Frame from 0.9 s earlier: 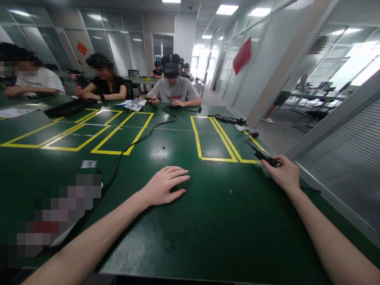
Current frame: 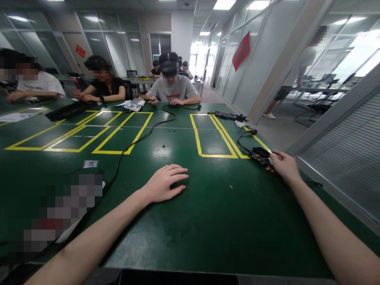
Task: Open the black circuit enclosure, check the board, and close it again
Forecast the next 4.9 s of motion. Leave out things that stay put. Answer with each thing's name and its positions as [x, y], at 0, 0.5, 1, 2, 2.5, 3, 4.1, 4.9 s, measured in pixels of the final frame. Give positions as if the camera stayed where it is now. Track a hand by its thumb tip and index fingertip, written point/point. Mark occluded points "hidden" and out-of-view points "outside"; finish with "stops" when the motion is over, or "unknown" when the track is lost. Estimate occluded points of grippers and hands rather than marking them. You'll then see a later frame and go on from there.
black enclosure lid: [262, 152] [261, 151] [243, 160] [187, 186] [188, 180] [188, 177] [189, 174] [187, 172]
black enclosure base: [263, 158] [262, 160] [246, 170] [191, 206] stops
green circuit board: hidden [268, 155] [247, 166] [191, 195] [190, 189] [190, 190] [189, 189] [187, 188]
black power cord with plug: [253, 131] [252, 131] [236, 137] [193, 152] [190, 152] [190, 152] [190, 152] [185, 151]
left hand: [184, 186]/[190, 179] [184, 186]/[189, 179] [184, 186]/[188, 180] [187, 204]/[187, 187] [188, 201]/[189, 180] [188, 202]/[187, 182] [187, 198]/[190, 178] [176, 188]/[177, 187]

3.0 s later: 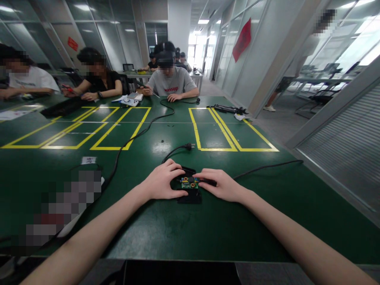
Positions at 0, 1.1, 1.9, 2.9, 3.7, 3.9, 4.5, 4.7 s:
black enclosure base: [190, 199] [190, 199] [190, 199] [190, 199] [190, 199] [190, 199] [190, 186] [190, 186]
green circuit board: [189, 184] [189, 183] [187, 182] [187, 173] [189, 185] [188, 186] [188, 181] [188, 181]
black power cord with plug: [188, 146] [189, 146] [183, 146] [179, 145] [176, 147] stops
left hand: [187, 195]/[186, 176] [187, 191]/[189, 171] [175, 182]/[176, 181] [176, 172]/[176, 174] [176, 184]/[173, 187] [176, 185]/[172, 188] [175, 181]/[175, 182] [176, 181]/[177, 183]
right hand: [198, 183]/[190, 180] [196, 182]/[189, 179] [194, 186]/[189, 178] [203, 174]/[203, 172] [203, 180]/[207, 185] [203, 181]/[206, 185] [202, 180]/[201, 179] [202, 181]/[201, 181]

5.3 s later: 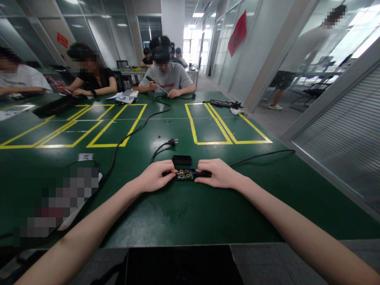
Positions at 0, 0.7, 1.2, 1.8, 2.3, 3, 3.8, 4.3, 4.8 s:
black enclosure lid: [182, 160] [181, 160] [183, 162] [185, 165] [185, 165] [185, 173] stops
left hand: [175, 173]/[173, 179] [174, 166]/[176, 163] [176, 166]/[177, 157] [175, 167]/[179, 158] [175, 168]/[178, 160] [176, 167]/[176, 171] [183, 181]/[183, 169] stops
right hand: [195, 181]/[201, 178] [190, 169]/[185, 162] [195, 167]/[187, 161] [196, 167]/[187, 159] [196, 168]/[188, 160] [195, 168]/[188, 162] [186, 180]/[180, 170] [185, 181]/[183, 173] [184, 182]/[182, 172]

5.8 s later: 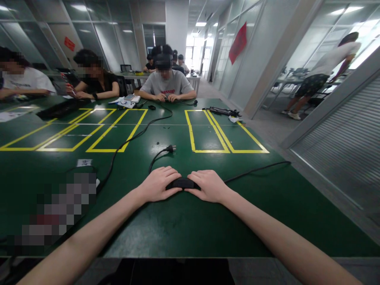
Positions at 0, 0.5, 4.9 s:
left hand: [183, 189]/[182, 180] [182, 188]/[185, 178] [177, 180]/[179, 181]

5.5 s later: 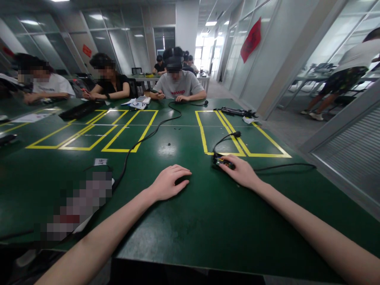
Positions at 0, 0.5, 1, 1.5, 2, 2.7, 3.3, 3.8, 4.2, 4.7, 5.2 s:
black enclosure lid: [218, 158] [194, 184] [194, 176] [193, 171] [191, 165] [194, 168] stops
black enclosure base: [220, 166] [197, 199] [198, 196] [196, 198] [196, 198] [196, 198] [196, 198] [195, 197] [194, 195] [194, 195] [194, 189]
green circuit board: [223, 162] [198, 193] [196, 186] [194, 184] [193, 184] [193, 183] [195, 196] [194, 195] [194, 193] [194, 191] [194, 186]
black power cord with plug: [237, 135] [192, 147] [192, 147] [192, 146] [192, 147] [192, 147] [177, 150] stops
left hand: [188, 182]/[193, 177] [194, 202]/[193, 187] [192, 203]/[195, 178] [192, 198]/[191, 173] [192, 193]/[193, 170] [182, 179]/[185, 175] [180, 192]/[181, 195] [181, 193]/[184, 194] [184, 189]/[181, 196] [185, 189]/[183, 195] [183, 179]/[186, 176]
right hand: [219, 165]/[218, 162] [203, 200]/[196, 185] [204, 187]/[209, 190] [201, 183]/[205, 185] [201, 183]/[203, 185] [202, 180]/[204, 182] [208, 193]/[206, 196] [207, 192]/[205, 192] [204, 201]/[208, 197] [203, 199]/[207, 196] [202, 182]/[195, 172]

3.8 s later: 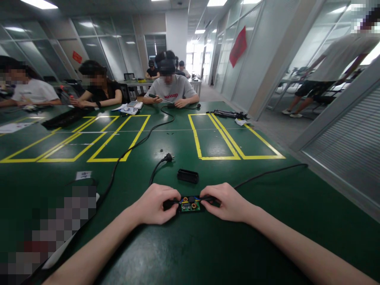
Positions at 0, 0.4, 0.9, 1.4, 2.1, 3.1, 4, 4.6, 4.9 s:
black enclosure lid: [188, 176] [188, 176] [188, 176] [189, 175] [189, 182] [190, 185] [190, 193] stops
black enclosure base: [191, 208] [190, 206] [190, 205] [190, 199] stops
green circuit board: [190, 205] [190, 203] [190, 201] [190, 195] [190, 195] [190, 195] hidden hidden hidden
left hand: [175, 205]/[179, 206] [178, 200]/[175, 207] [179, 199]/[178, 207] [177, 189]/[181, 184] [181, 205]/[183, 182] [181, 205]/[185, 175] [184, 200]/[184, 191] [187, 200]/[191, 189] [188, 201]/[191, 189]
right hand: [203, 202]/[201, 202] [200, 211]/[204, 206] [199, 210]/[203, 206] [197, 190]/[190, 180] [199, 186]/[192, 178] [201, 186]/[196, 179] [198, 201]/[189, 189] [195, 200]/[188, 191] [192, 202]/[188, 191]

